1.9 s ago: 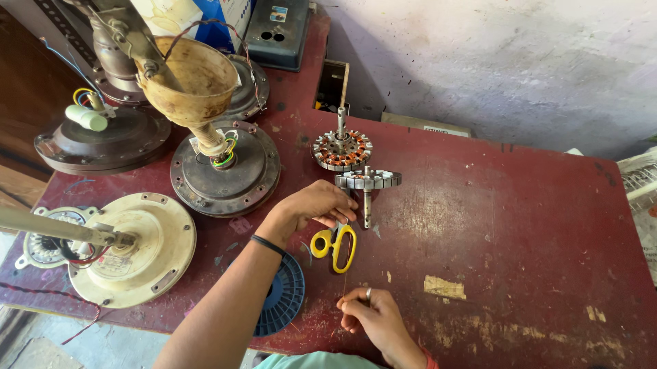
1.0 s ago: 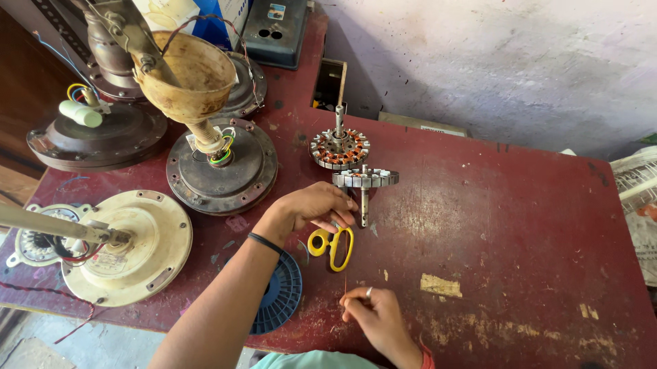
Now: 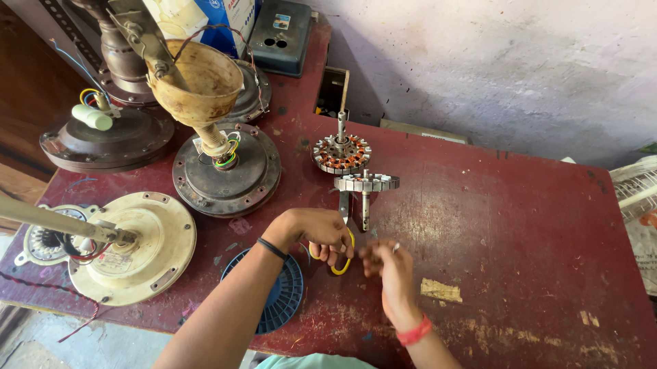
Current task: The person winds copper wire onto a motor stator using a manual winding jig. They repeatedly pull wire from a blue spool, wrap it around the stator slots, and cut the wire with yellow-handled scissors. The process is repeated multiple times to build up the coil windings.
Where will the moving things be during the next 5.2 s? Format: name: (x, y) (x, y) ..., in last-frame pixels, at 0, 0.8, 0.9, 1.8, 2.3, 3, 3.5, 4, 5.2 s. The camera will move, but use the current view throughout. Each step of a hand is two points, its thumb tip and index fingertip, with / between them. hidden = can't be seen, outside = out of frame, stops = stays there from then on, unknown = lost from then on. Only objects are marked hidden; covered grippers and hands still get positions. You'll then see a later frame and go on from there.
thin copper wire strand: (354, 252) (347, 277) (351, 255) (344, 249) (349, 258) (347, 231) (356, 244) (345, 258) (316, 286)
left hand: (341, 251)/(351, 258) (352, 204)/(356, 209) (354, 209)/(358, 213) (345, 199)/(346, 205) (350, 225)/(361, 227) (336, 234)/(341, 240) (349, 234)/(355, 238) (337, 232)/(336, 235) (282, 348)/(273, 264)
right hand: (379, 248)/(369, 247) (349, 298)/(342, 305) (358, 283)/(348, 288) (351, 281)/(343, 291) (354, 277)/(344, 287) (359, 228)/(353, 231) (367, 247)/(360, 250) (356, 273)/(349, 274) (316, 294)/(311, 270)

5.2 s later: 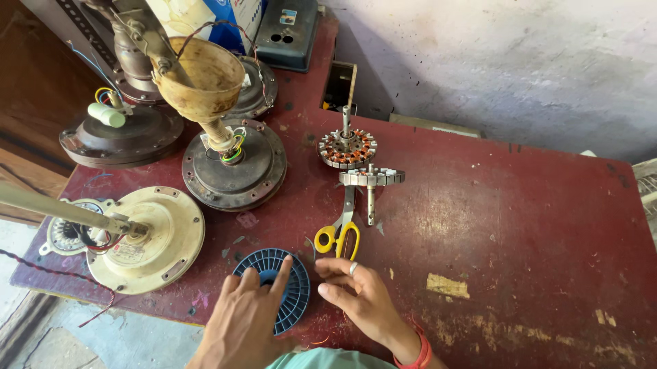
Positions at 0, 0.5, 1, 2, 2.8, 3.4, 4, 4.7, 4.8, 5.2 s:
blue spool of copper wire: (272, 288) (328, 234) (341, 196) (321, 206) (266, 246) (265, 261) stops
thin copper wire strand: (321, 282) hidden hidden (316, 254) (331, 214) (345, 216) (346, 238) stops
left hand: (288, 342)/(279, 260) (296, 214)/(296, 187) (308, 178)/(301, 168) (330, 193)/(306, 158) (305, 244)/(288, 208) (357, 205)/(333, 203) (352, 179)/(356, 188) (354, 171)/(359, 180) (355, 171)/(359, 180) (370, 167)/(373, 177)
right hand: (321, 290)/(317, 266) (386, 218)/(334, 215) (315, 249)/(317, 222) (334, 260)/(324, 263) (336, 215)/(336, 209) (347, 236)/(348, 225) (342, 273)/(343, 265) (331, 278)/(331, 272) stops

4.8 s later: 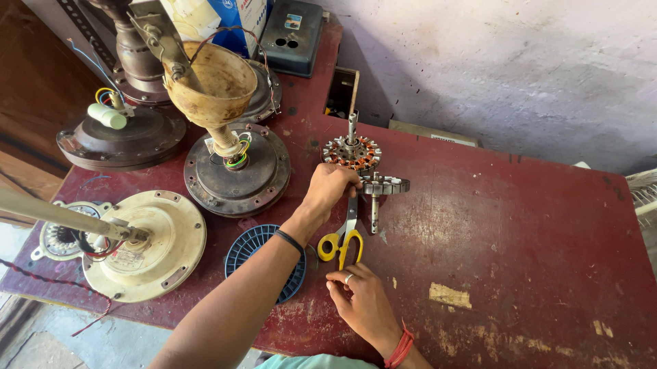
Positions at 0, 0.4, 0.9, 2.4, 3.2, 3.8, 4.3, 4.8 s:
thin copper wire strand: (338, 248) (341, 247) (360, 249) (353, 247) (347, 258) (356, 268) (354, 225) (350, 284)
left hand: (354, 177)/(359, 186) (369, 172)/(372, 183) (351, 237)/(353, 238) (355, 213)/(361, 213) (354, 199)/(366, 202) (349, 250)/(361, 256) (342, 259)/(352, 262) (357, 218)/(365, 218)
right hand: (329, 284)/(330, 278) (329, 286)/(330, 282) (367, 256)/(361, 254) (352, 266)/(348, 265) (338, 288)/(334, 287) (364, 266)/(359, 267) (364, 199)/(362, 198) (350, 301)/(346, 305)

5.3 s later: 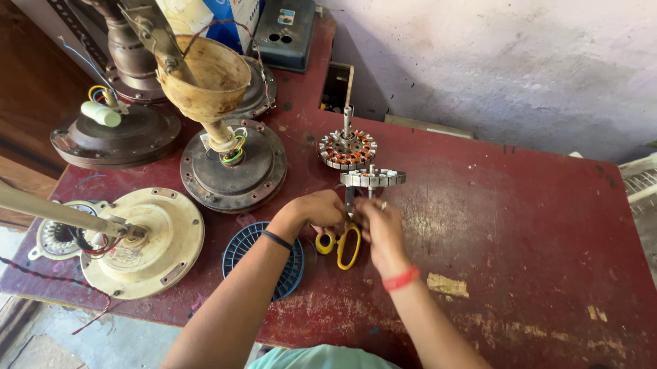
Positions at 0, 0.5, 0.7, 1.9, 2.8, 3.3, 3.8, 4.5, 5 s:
blue spool of copper wire: (263, 260) (263, 260) (263, 260) (263, 260) (263, 260) (263, 260) (328, 228) (326, 213) (318, 192)
thin copper wire strand: (349, 214) (345, 262) (338, 277) (357, 222) (335, 269) (313, 300) (315, 291) (319, 276) (309, 245)
left hand: (342, 228)/(346, 229) (349, 199)/(356, 205) (339, 189)/(351, 195) (347, 244)/(353, 250) (345, 193)/(343, 194) (289, 317)/(281, 234) (298, 203)/(301, 190) (329, 205)/(299, 179) (331, 208)/(290, 159)
right hand: (361, 205)/(356, 204) (350, 286)/(343, 287) (348, 284)/(341, 286) (371, 209)/(365, 207) (362, 290)/(363, 273) (313, 301)/(311, 295) (418, 225)/(367, 203) (336, 298)/(334, 293) (323, 264)/(313, 260)

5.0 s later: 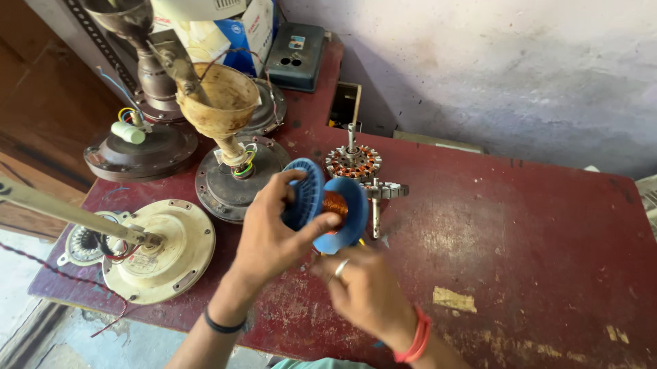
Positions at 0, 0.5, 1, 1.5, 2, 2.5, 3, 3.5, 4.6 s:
blue spool of copper wire: (324, 206) (272, 259) (265, 282) stops
thin copper wire strand: (317, 258) (329, 245) (352, 238) (368, 233) (351, 243) (348, 246) (367, 250) (362, 226) (365, 271)
left hand: (337, 222)/(300, 175) (294, 298)/(298, 240) (338, 258)/(315, 242) (356, 212)/(360, 211) (356, 196)/(360, 202) (362, 186)/(369, 192) (354, 247)/(357, 253) (352, 255)/(348, 260) (362, 248)/(373, 254)
right hand: (330, 277)/(321, 273) (333, 245)/(335, 238) (357, 242)/(360, 235) (375, 259)/(378, 252) (349, 273)/(349, 267) (340, 279)/(342, 272) (379, 252)/(374, 250) (371, 215)/(365, 215) (365, 285)/(360, 283)

